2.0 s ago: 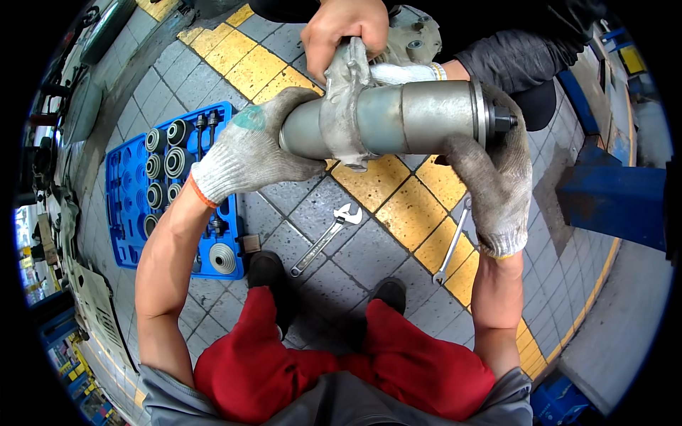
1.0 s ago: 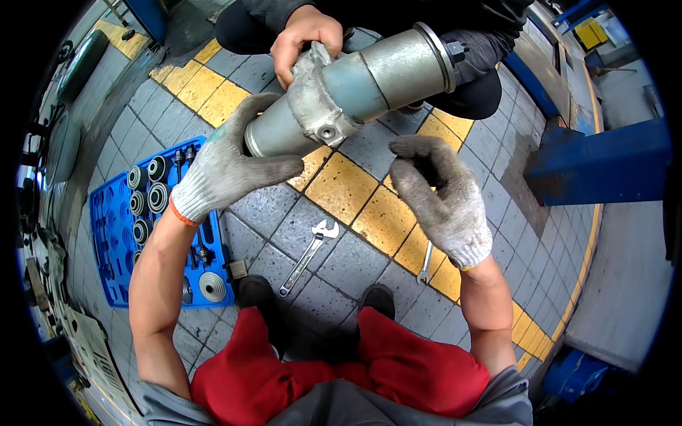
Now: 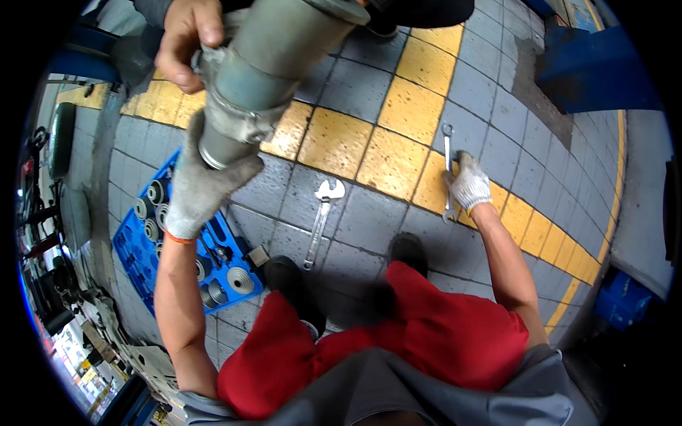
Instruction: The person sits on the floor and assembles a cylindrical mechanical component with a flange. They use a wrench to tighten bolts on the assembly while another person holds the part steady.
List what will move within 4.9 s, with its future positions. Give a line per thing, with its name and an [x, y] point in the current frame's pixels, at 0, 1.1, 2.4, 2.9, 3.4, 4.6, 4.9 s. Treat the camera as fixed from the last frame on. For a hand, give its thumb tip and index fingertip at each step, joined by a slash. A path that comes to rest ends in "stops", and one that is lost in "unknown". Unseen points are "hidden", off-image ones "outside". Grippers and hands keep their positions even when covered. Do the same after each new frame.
metal cylinder press assembly on cast knuckle: [259, 77] [213, 69] [266, 91] [346, 56] [359, 52] [333, 62] [336, 60]
silver combination wrench: [449, 171] [451, 169] [447, 164] [461, 185] [324, 320] [232, 230] [237, 235]
left hand: [258, 160]/[203, 113] [254, 147]/[252, 129] [310, 166]/[299, 132] [352, 145]/[311, 87] [372, 137]/[336, 84] [349, 156]/[333, 100] [347, 143]/[324, 92]
right hand: [449, 173]/[460, 155] [450, 176]/[457, 159] [450, 175]/[451, 165] [474, 133]/[456, 132] [347, 242]/[350, 201] [225, 156]/[216, 163] [212, 170]/[219, 150]

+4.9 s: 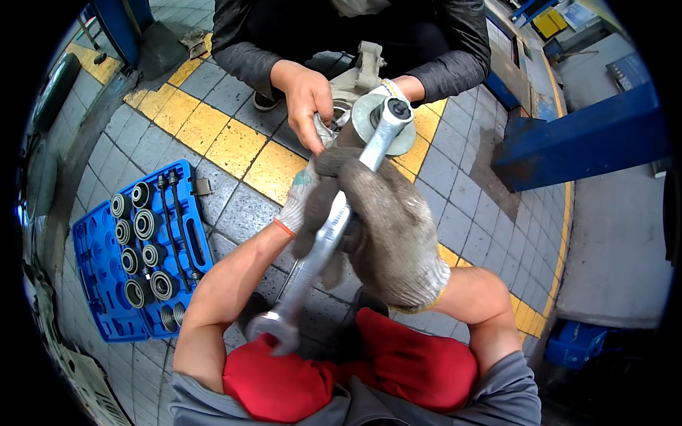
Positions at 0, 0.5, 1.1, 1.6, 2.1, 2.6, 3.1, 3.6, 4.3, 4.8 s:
metal cylinder press assembly on cast knuckle: [360, 130] [367, 142] [368, 146] [363, 152] [361, 154] [364, 155] [359, 156] [358, 155] [393, 127] [375, 124]
silver combination wrench: [335, 224] [451, 118] [419, 241] [396, 280] stops
left hand: [357, 196]/[340, 152] [360, 192]/[334, 142] [358, 195]/[334, 146] [365, 194]/[341, 152] [364, 192]/[345, 151] [368, 191]/[348, 152] [365, 194]/[344, 155] [362, 194]/[341, 156] [365, 185]/[349, 154] [361, 185]/[341, 150]
right hand: [351, 173]/[321, 165] [447, 124]/[448, 109] [407, 238]/[417, 236] [384, 105]/[399, 80] [389, 102]/[380, 81] [390, 101]/[382, 76] [384, 116]/[372, 96] [394, 120]/[385, 93] [434, 99]/[440, 55] [361, 171]/[396, 123]

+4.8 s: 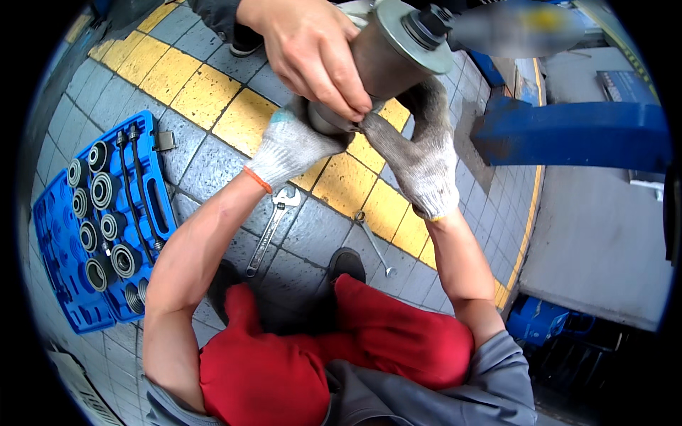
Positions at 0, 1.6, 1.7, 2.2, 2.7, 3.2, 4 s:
metal cylinder press assembly on cast knuckle: [375, 72] [331, 76] [332, 76] [378, 79] [401, 83] stops
left hand: [348, 139]/[326, 99] [316, 131]/[311, 93] [314, 136]/[311, 110] [353, 134]/[330, 91] [369, 138]/[344, 90] [373, 142]/[344, 93] [361, 137]/[339, 95]
right hand: [362, 122]/[405, 74] [318, 122]/[388, 74] [311, 112]/[381, 70] [319, 80]/[396, 74] [342, 77]/[424, 74] [360, 77]/[418, 63] [351, 92]/[431, 61]

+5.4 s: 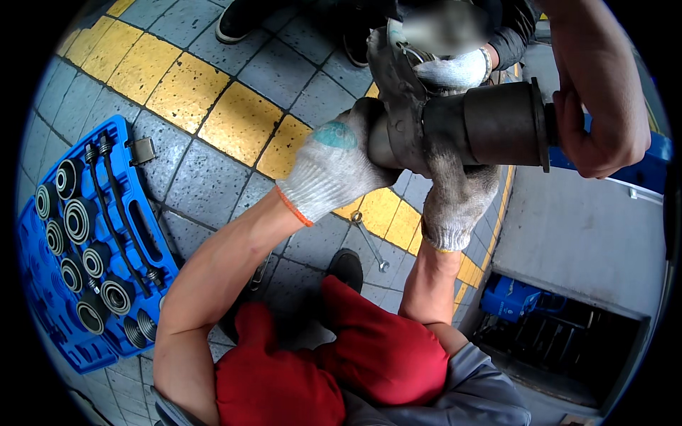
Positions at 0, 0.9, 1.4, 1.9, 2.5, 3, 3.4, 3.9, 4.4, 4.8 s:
metal cylinder press assembly on cast knuckle: [456, 128] [475, 109] [415, 98] [396, 92] [415, 94] [438, 90] [380, 79] [289, 39] [253, 41] [263, 50]
left hand: [397, 168]/[375, 111] [384, 167]/[382, 114] [362, 156]/[372, 115] [356, 154]/[364, 109] [378, 163]/[382, 123] [384, 155]/[382, 114] [377, 155]/[356, 115] [339, 137]/[326, 100] [332, 142]/[308, 91] [338, 148]/[308, 92]
right hand: [424, 136]/[462, 110] [381, 160]/[420, 112] [361, 153]/[431, 92] [367, 148]/[447, 88] [400, 141]/[460, 77] [401, 133]/[457, 74] [423, 135]/[435, 99] [326, 147]/[307, 121] [300, 143]/[275, 128] [310, 137]/[282, 127]

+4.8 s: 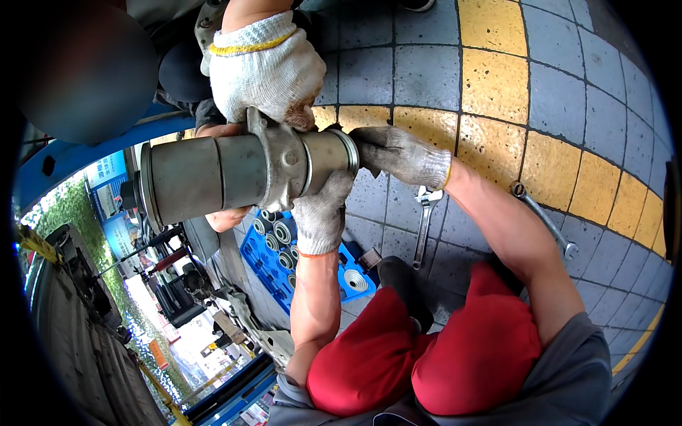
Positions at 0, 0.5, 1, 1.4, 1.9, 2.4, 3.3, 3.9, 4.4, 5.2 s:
metal cylinder press assembly on cast knuckle: [243, 171] [238, 177] [238, 176] [241, 174] [249, 172] [260, 169] [248, 171] [233, 166] [243, 167] [279, 162]
left hand: [348, 171]/[314, 136] [347, 167]/[309, 139] [344, 178]/[304, 143] [347, 175]/[306, 141] [351, 171]/[330, 145] [360, 171]/[332, 143] [353, 170]/[326, 144] [336, 159]/[307, 136] [345, 164]/[325, 141] [123, 184]/[143, 169]
right hand: [354, 156]/[347, 151] [351, 158]/[341, 154] [350, 165]/[340, 155] [352, 163]/[344, 156] [353, 159]/[341, 148] [355, 151]/[346, 151] [355, 159]/[341, 149] [350, 163]/[336, 148] [353, 164]/[344, 151] [366, 167]/[356, 144]

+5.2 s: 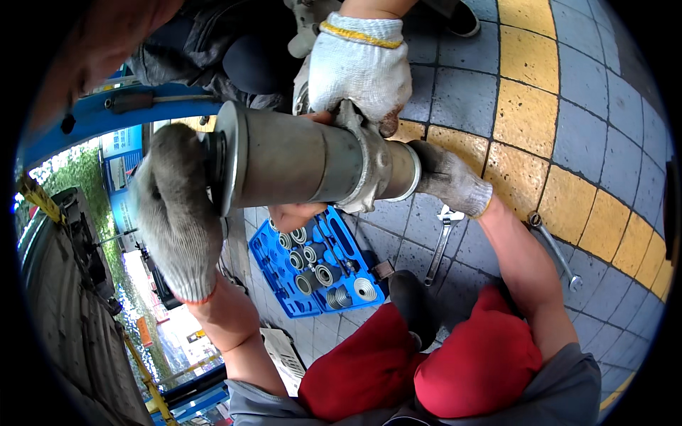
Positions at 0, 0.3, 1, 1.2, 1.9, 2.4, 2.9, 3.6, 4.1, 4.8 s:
metal cylinder press assembly on cast knuckle: [325, 163] [317, 174] [335, 145] [326, 148] [395, 180] [404, 164] [413, 148] [354, 139] [336, 158] [306, 182]
left hand: [165, 154]/[183, 145] [168, 175]/[158, 137] [174, 146]/[166, 98] [165, 138]/[165, 89] [199, 123]/[171, 76] [231, 126]/[210, 103] [279, 104]/[241, 84] [167, 137]/[172, 90] [193, 178]/[178, 165] [169, 187]/[148, 134]
right hand: [400, 180]/[391, 157] [403, 179]/[388, 165] [399, 182]/[405, 144] [400, 182]/[401, 144] [402, 160]/[417, 125] [424, 150]/[428, 139] [416, 152]/[421, 131] [391, 155]/[399, 131] [392, 173]/[395, 148] [392, 196]/[390, 177]

